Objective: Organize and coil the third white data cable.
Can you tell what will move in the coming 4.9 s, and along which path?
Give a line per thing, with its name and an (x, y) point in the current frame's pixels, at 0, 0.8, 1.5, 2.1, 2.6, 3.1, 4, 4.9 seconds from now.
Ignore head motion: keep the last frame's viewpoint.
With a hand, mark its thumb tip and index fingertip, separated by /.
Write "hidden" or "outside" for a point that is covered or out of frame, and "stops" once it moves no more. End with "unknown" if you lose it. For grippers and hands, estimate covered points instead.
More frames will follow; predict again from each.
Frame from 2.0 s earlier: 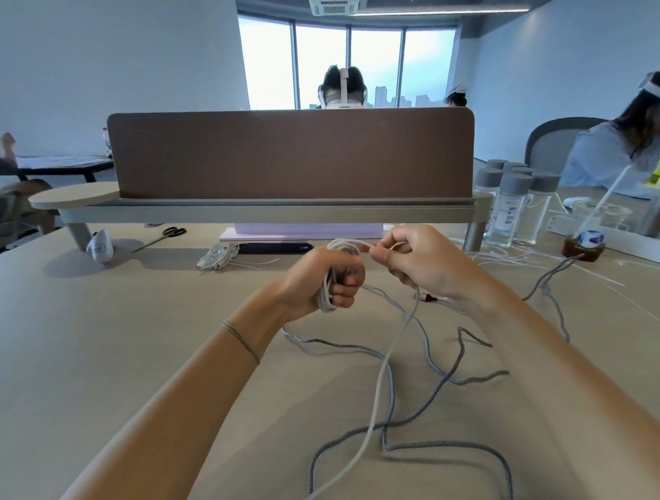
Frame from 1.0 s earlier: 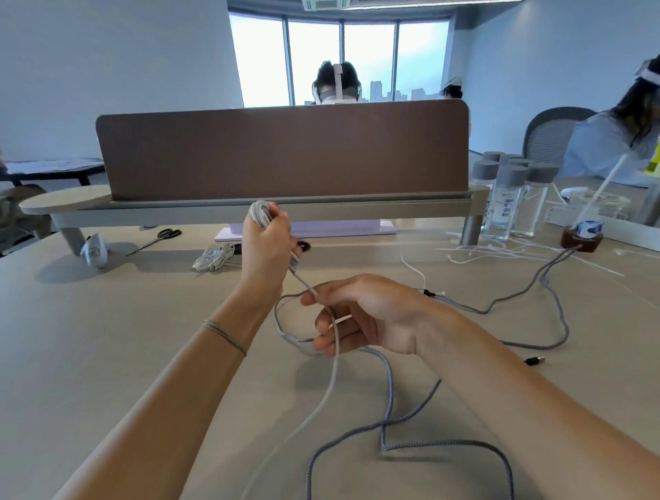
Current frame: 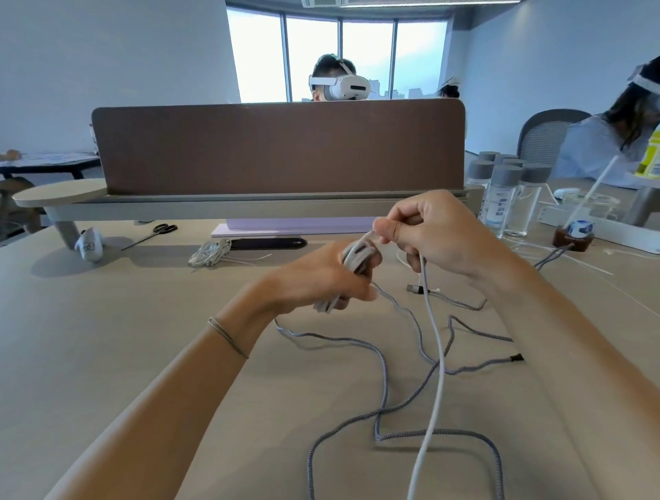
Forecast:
white data cable: (346, 272) (302, 235) (345, 255) (320, 236) (309, 247) (338, 276) (346, 277) (348, 319)
left hand: (377, 289)/(368, 274) (303, 216)/(304, 210) (335, 219)/(358, 270) (327, 223)/(359, 203) (317, 237)/(314, 220) (363, 297)/(375, 283) (367, 298)/(378, 287) (388, 337)/(370, 337)
right hand: (372, 219)/(383, 242) (338, 286)/(334, 307) (351, 220)/(364, 244) (376, 221)/(384, 251) (337, 286)/(328, 301) (351, 253)/(352, 255) (366, 252)/(359, 261) (347, 264)/(381, 299)

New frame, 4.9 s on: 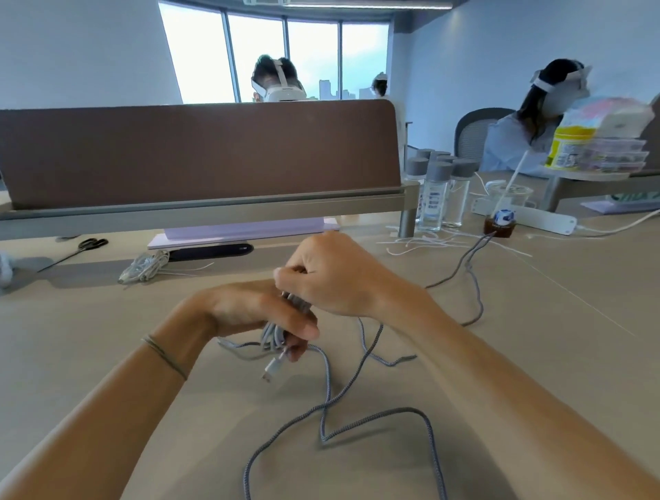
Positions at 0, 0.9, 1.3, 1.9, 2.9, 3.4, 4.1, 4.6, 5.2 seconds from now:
white data cable: (279, 325) (341, 256) (337, 259) (315, 259) (277, 287) (261, 281) (280, 274) stops
white zip tie: hidden (391, 240) (387, 254) (345, 244) (330, 239) (309, 252) (290, 252) (295, 265) (282, 271)
left hand: (319, 339)/(306, 341) (362, 242)/(348, 252) (359, 247)/(344, 256) (342, 238)/(352, 257) (302, 278)/(314, 283) (283, 280)/(286, 290) (311, 287)/(325, 272) (293, 288)/(292, 291) (297, 291)/(293, 288)
right hand: (276, 269)/(311, 302) (409, 237)/(396, 234) (392, 248)/(395, 251) (351, 243)/(348, 243) (325, 258)/(319, 261) (335, 241)/(337, 254) (314, 257)/(313, 270) (300, 256)/(301, 257) (291, 269)/(294, 287)

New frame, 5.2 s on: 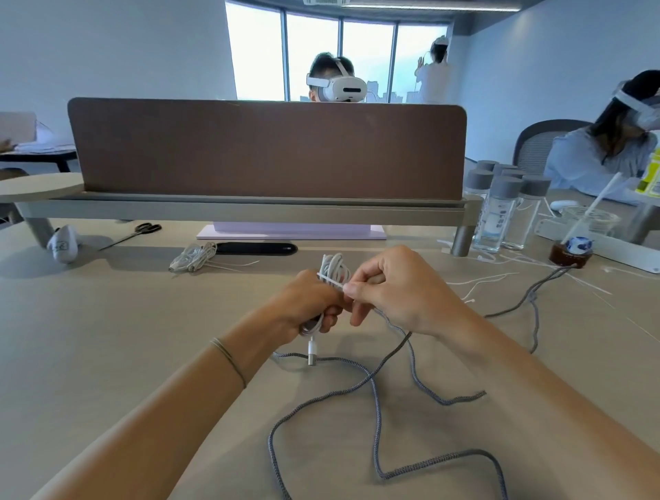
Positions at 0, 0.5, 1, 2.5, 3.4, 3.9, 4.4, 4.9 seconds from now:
white data cable: (326, 289) (328, 281) (322, 268) (326, 271) (329, 275) (326, 271) (327, 271) (320, 273)
white zip tie: (335, 283) (355, 277) (358, 254) (360, 262) (362, 267) (362, 261) (356, 255) (353, 267)
left hand: (346, 306)/(343, 303) (354, 275)/(342, 283) (350, 258)/(353, 266) (357, 257)/(355, 272) (362, 263)/(357, 280) (359, 256)/(356, 273) (352, 260)/(347, 275) (348, 253)/(341, 266)
right hand: (346, 284)/(348, 304) (362, 274)/(361, 291) (372, 252)/(364, 260) (367, 265)/(364, 280) (366, 269)/(365, 282) (369, 260)/(367, 267) (359, 246)/(363, 259) (373, 267)/(375, 283)

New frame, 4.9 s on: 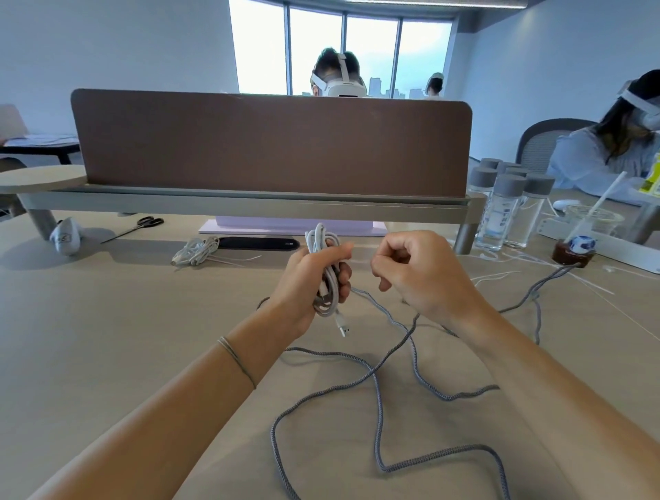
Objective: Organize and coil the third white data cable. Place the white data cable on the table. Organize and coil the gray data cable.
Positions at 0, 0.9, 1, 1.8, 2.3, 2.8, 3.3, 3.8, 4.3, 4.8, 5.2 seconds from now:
white data cable: (324, 268) (312, 270) (310, 268) (246, 246) (227, 238) (221, 255) stops
white zip tie: (357, 262) (360, 267) (360, 267) (279, 239) (250, 246) (250, 249) stops
gray braided data cable: (393, 356) (393, 356) (393, 356) (393, 356) (393, 356) (393, 356) (393, 356) (393, 356) (405, 373) (386, 353) (347, 324)
left hand: (352, 249)/(344, 262) (337, 265)/(337, 274) (337, 263)/(338, 272) (267, 232)/(257, 242) (228, 241)/(215, 239) (277, 239)/(261, 246) (391, 368)/(381, 345) (395, 308)/(414, 299) (440, 376)/(444, 370) (405, 297)/(417, 297) (350, 287)/(361, 287)
right hand: (377, 262)/(378, 279) (392, 264)/(395, 281) (395, 264)/(398, 281) (317, 235)/(315, 249) (273, 245)/(272, 255) (298, 245)/(299, 258) (444, 300)/(430, 309) (478, 333)/(466, 332) (474, 375)/(477, 380) (410, 319)/(400, 316) (366, 281)/(381, 305)

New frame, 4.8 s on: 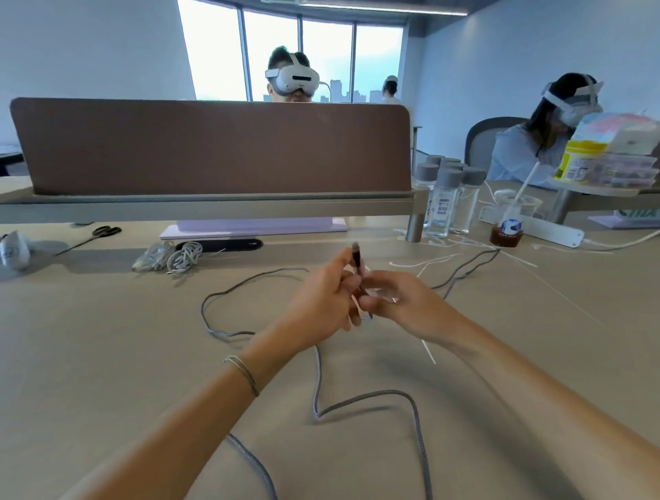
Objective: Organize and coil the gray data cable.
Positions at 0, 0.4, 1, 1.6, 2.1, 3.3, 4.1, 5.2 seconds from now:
gray braided data cable: (340, 330) (304, 308) (317, 327) (309, 312) (296, 313) (307, 306) (325, 320) (315, 321)
left hand: (353, 278)/(362, 277) (303, 274)/(313, 272) (283, 319)/(292, 324) (270, 313)/(277, 298) (235, 309)/(235, 318) (265, 308)/(272, 315) (312, 323)/(316, 326) (283, 318)/(282, 326)
right hand: (359, 298)/(350, 296) (318, 267)/(333, 287) (318, 303)/(334, 316) (345, 312)/(348, 318) (345, 296)/(354, 310) (338, 302)/(358, 317) (324, 319)/(333, 349) (332, 320)/(350, 338)

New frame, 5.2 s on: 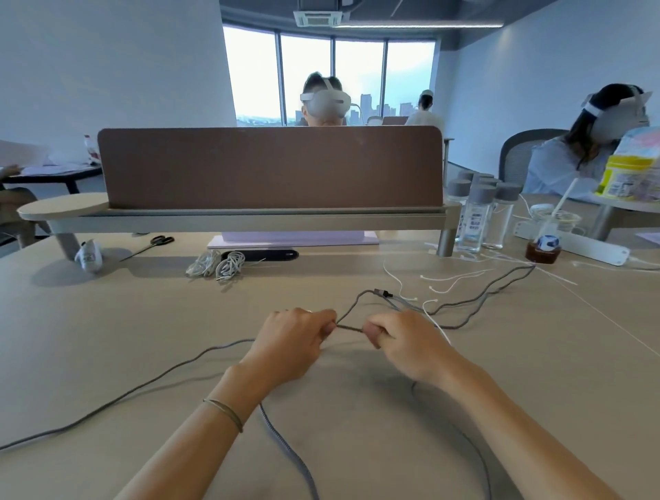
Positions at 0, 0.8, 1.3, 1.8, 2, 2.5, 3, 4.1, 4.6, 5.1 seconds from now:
gray braided data cable: (351, 328) (341, 323) (341, 322) (353, 332) (345, 322) (357, 337) (352, 319) (345, 315) (344, 321) (348, 329)
left hand: (321, 323)/(321, 331) (300, 309)/(297, 321) (295, 313)/(296, 322) (338, 328)/(334, 342) (308, 314)/(302, 332) (343, 327)/(333, 339) (323, 319)/(319, 325) (305, 312)/(296, 324) (308, 313)/(307, 323) (323, 323)/(314, 333)
right hand: (367, 327)/(384, 345) (375, 327)/(391, 351) (368, 324)/(378, 348) (361, 325)/(377, 352) (373, 318)/(393, 346) (366, 332)/(388, 353) (376, 317)/(398, 339) (385, 318)/(401, 335) (375, 323)/(395, 340) (373, 328)/(391, 344)

